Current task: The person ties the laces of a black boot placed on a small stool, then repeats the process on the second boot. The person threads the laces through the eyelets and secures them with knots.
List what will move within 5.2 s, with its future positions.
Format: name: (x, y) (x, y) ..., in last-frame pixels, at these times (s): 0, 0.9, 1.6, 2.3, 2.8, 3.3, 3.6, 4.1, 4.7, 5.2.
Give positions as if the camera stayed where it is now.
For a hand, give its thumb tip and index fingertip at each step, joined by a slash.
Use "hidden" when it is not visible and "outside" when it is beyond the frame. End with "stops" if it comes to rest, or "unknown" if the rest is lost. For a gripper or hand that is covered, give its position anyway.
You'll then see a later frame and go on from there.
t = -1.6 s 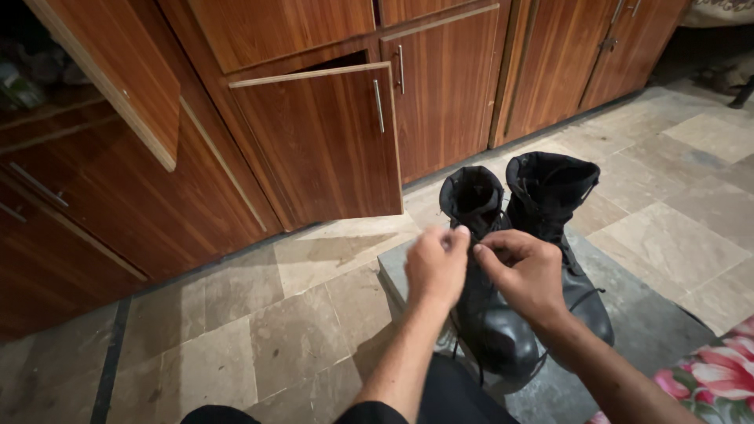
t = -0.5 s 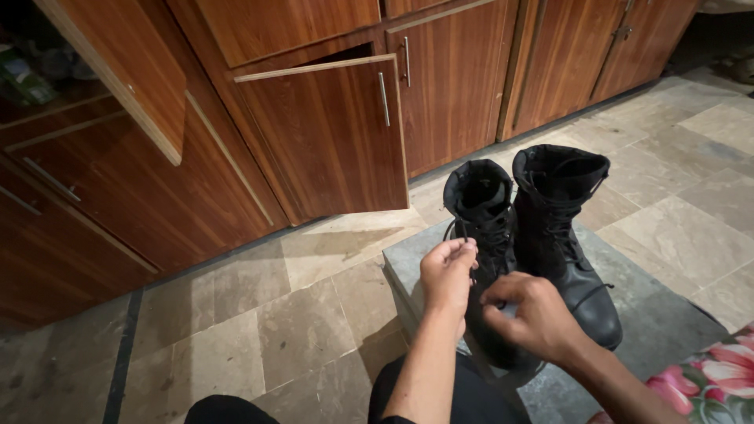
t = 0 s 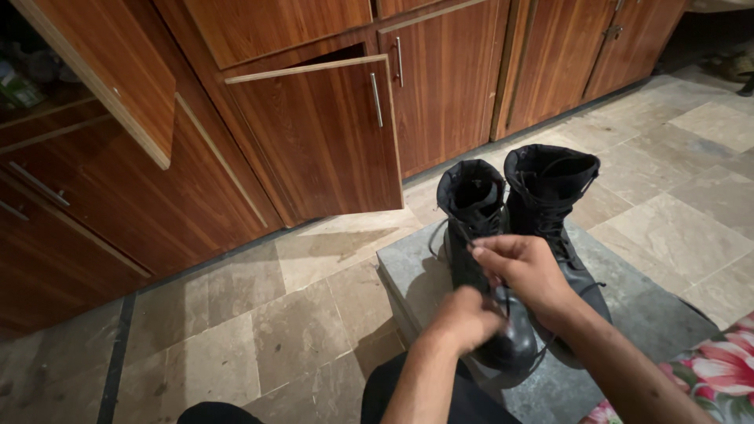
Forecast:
black bootlace: (483, 265) (488, 267) (497, 242) (494, 214) (492, 214) (497, 239) (500, 250) (504, 254) (500, 264) (501, 257)
left hand: (499, 321)/(499, 313) (497, 300)/(500, 303) (496, 249)/(488, 223) (498, 224)/(492, 220) (490, 219)/(488, 216) (489, 235)/(496, 232) (498, 243)/(495, 241) (509, 266)/(505, 269) (496, 252)/(490, 245) (497, 253)/(488, 251)
right hand: (476, 252)/(468, 251) (474, 244)/(469, 245) (518, 231)/(520, 223) (500, 200)/(507, 188) (497, 207)/(506, 197) (504, 251)/(505, 244) (501, 272)/(495, 261) (497, 226)/(494, 229) (504, 282)/(497, 284) (516, 269)/(506, 268)

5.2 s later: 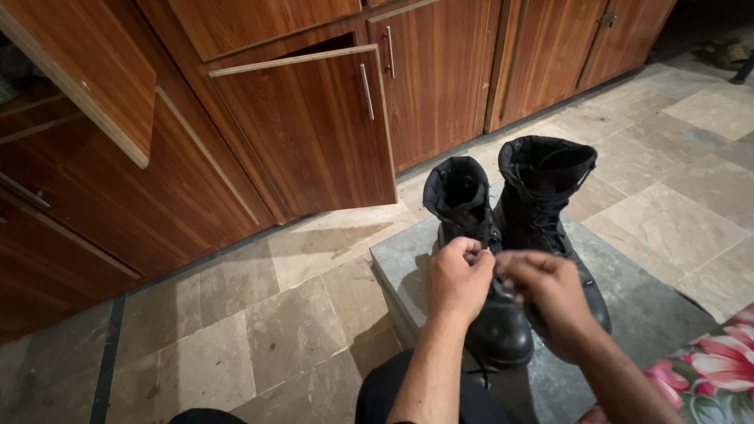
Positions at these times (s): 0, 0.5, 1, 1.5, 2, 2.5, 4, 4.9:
black bootlace: (492, 254) (490, 242) (487, 246) (479, 252) (494, 258) (500, 283) (499, 273) (498, 268)
left hand: (488, 250)/(480, 248) (492, 247)/(486, 249) (491, 245)/(484, 249) (493, 256)/(486, 261) (515, 340)/(500, 333) (487, 245)/(475, 225) (463, 191)/(426, 171) (451, 211)/(446, 232)
right hand: (508, 266)/(498, 265) (498, 221)/(494, 222) (505, 302)/(500, 304) (486, 331)/(481, 324) (499, 237)/(493, 240) (509, 293)/(506, 294) (509, 285)/(508, 287) (514, 284)/(520, 282)

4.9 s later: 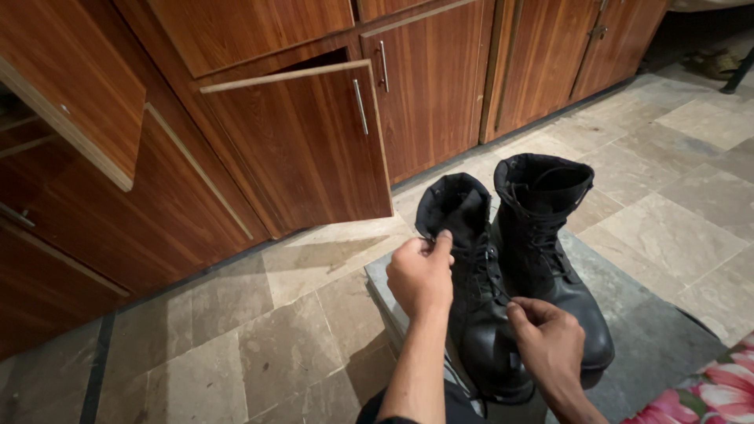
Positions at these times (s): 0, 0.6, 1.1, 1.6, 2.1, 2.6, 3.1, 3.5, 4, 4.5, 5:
black bootlace: (497, 290) (497, 291) (483, 274) (479, 269) (476, 260) (475, 273) (465, 269) (472, 277) (474, 270) (464, 268) (480, 287)
left hand: (446, 232)/(442, 254) (460, 242)/(450, 256) (461, 248)/(453, 257) (478, 261)/(474, 276) (483, 264)/(483, 275) (470, 254)/(470, 260) (468, 287)/(474, 296) (472, 262)/(474, 264) (473, 272)/(475, 287) (467, 275)/(470, 287) (474, 269)/(474, 275)
right hand: (513, 306)/(520, 302) (515, 305)/(521, 302) (522, 301)/(529, 285) (510, 295)/(514, 274) (485, 282)/(484, 246) (490, 288)/(490, 279) (472, 260)/(474, 260) (483, 289)/(488, 283) (488, 262)/(485, 254) (473, 264)/(474, 258) (496, 308)/(496, 299)

